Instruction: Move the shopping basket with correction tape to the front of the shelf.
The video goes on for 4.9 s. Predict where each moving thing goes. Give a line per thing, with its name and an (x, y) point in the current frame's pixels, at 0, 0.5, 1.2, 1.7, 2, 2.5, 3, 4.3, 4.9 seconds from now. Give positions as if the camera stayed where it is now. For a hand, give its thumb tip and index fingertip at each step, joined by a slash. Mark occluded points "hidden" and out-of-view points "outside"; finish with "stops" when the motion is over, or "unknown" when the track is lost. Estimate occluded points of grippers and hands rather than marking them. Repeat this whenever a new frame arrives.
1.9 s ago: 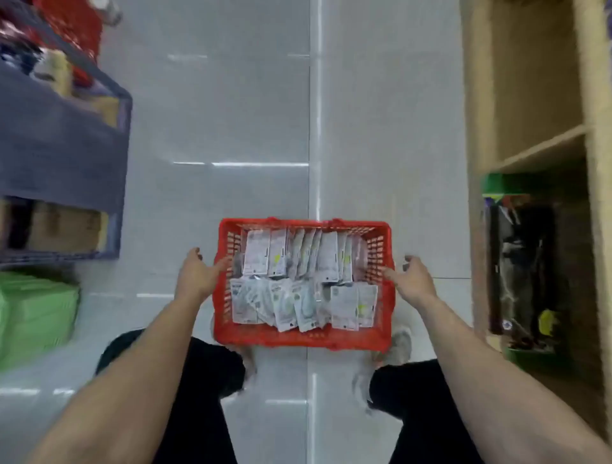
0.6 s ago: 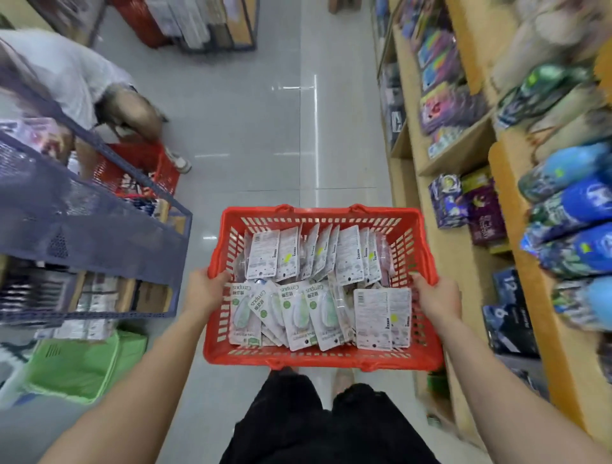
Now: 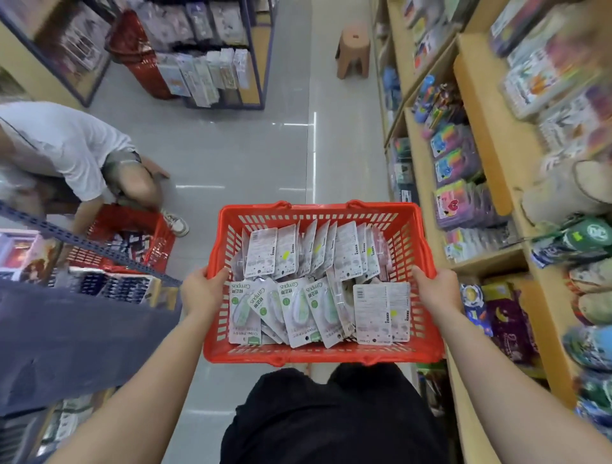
red shopping basket: (322, 283) (334, 148) (336, 17) outside outside outside outside outside (295, 36)
left hand: (226, 267)/(224, 275) (258, 131)/(254, 140) (278, 3)/(276, 11) outside outside outside outside (299, 8)/(299, 11) (293, 53)/(293, 56)
right hand: (416, 266)/(416, 274) (405, 133)/(406, 141) (394, 6)/(394, 17) outside outside outside outside outside (291, 23)/(293, 26)

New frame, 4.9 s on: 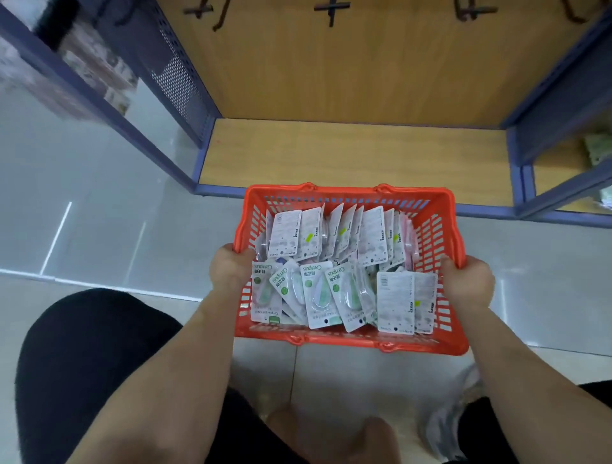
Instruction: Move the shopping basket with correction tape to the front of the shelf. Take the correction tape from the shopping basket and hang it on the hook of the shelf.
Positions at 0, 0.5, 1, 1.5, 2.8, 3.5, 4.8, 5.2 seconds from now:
bunch of purple correction tape packs: hidden hidden (341, 227) (339, 230) (325, 230) (325, 232) (312, 218) (321, 218)
left hand: (250, 254)/(248, 255) (315, 239)/(294, 219) (356, 240)/(326, 220) (330, 236)/(320, 216) (335, 242)/(306, 210) (322, 247)/(311, 214) (301, 227)/(293, 210) (327, 212)/(309, 191)
right hand: (445, 260)/(447, 270) (384, 237)/(406, 223) (362, 231)/(375, 223) (375, 234)/(366, 220) (351, 235)/(356, 209) (335, 229)/(324, 203) (317, 209)/(314, 199) (331, 195)/(324, 195)

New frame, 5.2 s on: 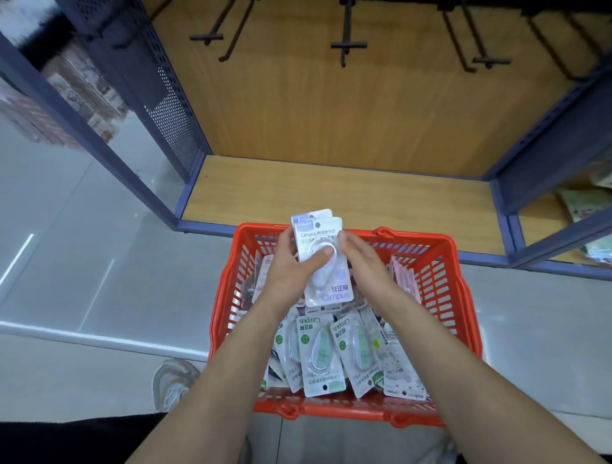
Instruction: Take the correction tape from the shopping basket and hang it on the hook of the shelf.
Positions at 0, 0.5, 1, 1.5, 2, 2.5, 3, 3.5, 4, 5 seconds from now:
bunch of purple correction tape packs: (322, 260) (270, 280) (278, 281) (277, 287) (273, 260) (282, 275) (160, 182) (18, 137) (34, 142) (44, 134)
purple correction tape pack: hidden (323, 284) (323, 284) (321, 282) (338, 259) (345, 274) (258, 149) (124, 84) (125, 89) (77, 25)
left hand: (329, 254)/(308, 230) (281, 269)/(270, 261) (288, 273)/(278, 262) (287, 278)/(276, 266) (286, 248)/(275, 239) (329, 264)/(291, 231) (181, 170)/(151, 144) (31, 116)/outside (43, 122)/(14, 107) (43, 110)/(24, 101)
right hand: (335, 235)/(325, 235) (331, 281)/(342, 267) (332, 298)/(329, 287) (325, 311)/(323, 277) (350, 221)/(353, 238) (360, 206)/(338, 224) (260, 137)/(266, 127) (126, 79)/(134, 79) (130, 84)/(142, 87) (107, 122)/(130, 119)

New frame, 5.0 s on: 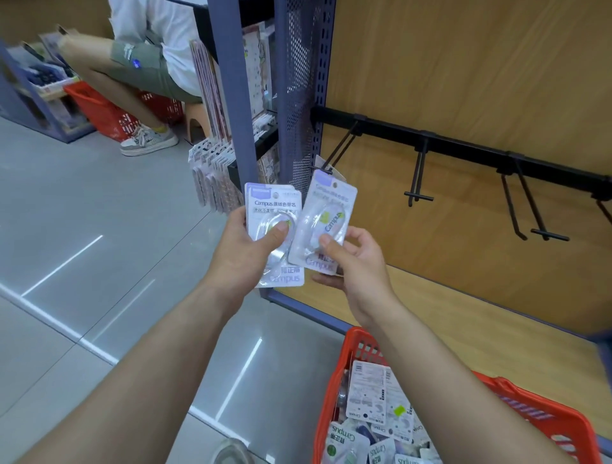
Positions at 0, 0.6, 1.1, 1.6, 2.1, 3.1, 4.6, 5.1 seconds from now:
bunch of purple correction tape packs: (274, 235) (276, 236) (280, 231) (272, 223) (277, 229) (313, 208) (325, 196) (325, 196)
purple correction tape pack: (323, 223) (327, 206) (325, 175) (325, 175) hidden hidden hidden hidden
purple correction tape pack: hidden hidden hidden (332, 223) (326, 210) (339, 195) (339, 195) hidden
left hand: (285, 222)/(267, 208) (286, 225)/(267, 207) (297, 223)/(270, 204) (276, 216)/(262, 199) (280, 226)/(271, 206) (310, 203)/(307, 188) (377, 364)/(366, 335) outside/(448, 411)
right hand: (321, 237)/(330, 234) (326, 217)/(340, 210) (318, 229)/(312, 235) (338, 228)/(341, 229) (329, 212)/(338, 213) (354, 268)/(364, 259) (455, 378)/(466, 372) (497, 453)/(489, 432)

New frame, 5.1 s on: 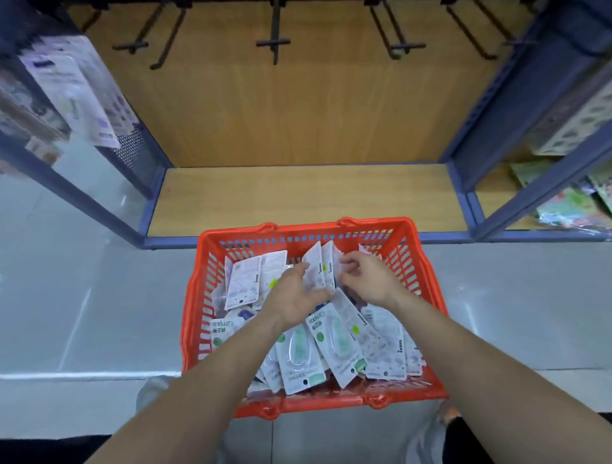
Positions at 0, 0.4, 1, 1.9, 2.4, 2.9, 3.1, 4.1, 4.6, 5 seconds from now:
bunch of purple correction tape packs: (320, 268) (311, 265) (280, 291) (205, 281) (177, 272) (166, 267) (167, 263) (273, 282) (253, 262) (198, 264)
purple correction tape pack: (273, 276) (273, 276) (267, 276) (259, 278) (238, 281) (232, 280) (253, 276) (325, 283) (319, 252) (279, 267)
left hand: (333, 291)/(307, 265) (326, 281)/(306, 261) (271, 292)/(272, 268) (207, 276)/(187, 254) (175, 269)/(158, 254) (164, 266)/(147, 253) (166, 256)/(146, 247) (276, 274)/(268, 266) (269, 247)/(260, 231) (222, 238)/(200, 216)
right hand: (345, 277)/(341, 265) (327, 262)/(311, 257) (285, 303)/(288, 273) (268, 274)/(264, 263) (245, 284)/(234, 265) (236, 275)/(233, 273) (248, 262)/(247, 261) (308, 282)/(312, 264) (298, 234)/(296, 223) (274, 246)/(269, 223)

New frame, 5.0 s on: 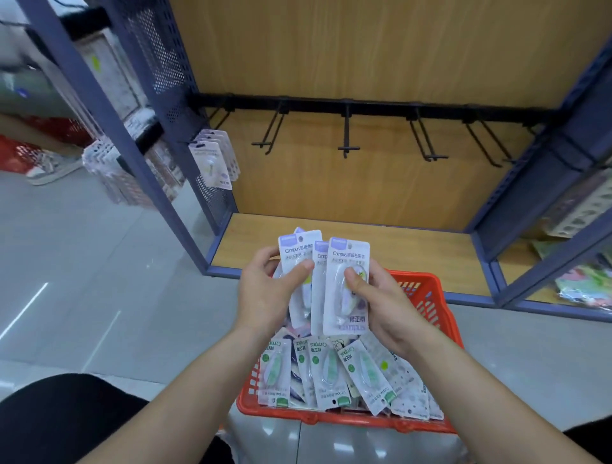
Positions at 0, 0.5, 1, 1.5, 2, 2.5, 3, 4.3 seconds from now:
bunch of purple correction tape packs: (300, 276) (277, 261) (261, 255) (166, 224) (157, 210) (160, 211) (144, 190) (163, 197)
purple correction tape pack: (346, 286) (316, 274) (303, 253) (228, 201) (201, 171) (207, 168) (187, 160) hidden
purple correction tape pack: hidden hidden hidden hidden hidden hidden (166, 198) (193, 163)
left hand: (312, 263)/(297, 248) (300, 255)/(288, 240) (253, 230)/(258, 214) (154, 203)/(154, 187) (143, 191)/(140, 174) (144, 190)/(142, 177) (143, 172)/(140, 168) (166, 182)/(141, 168)
right hand: (344, 272)/(337, 259) (317, 260)/(316, 259) (301, 237)/(303, 236) (231, 202)/(236, 196) (207, 168)/(208, 162) (210, 167)/(222, 168) (171, 202)/(175, 201) (193, 185)/(196, 193)

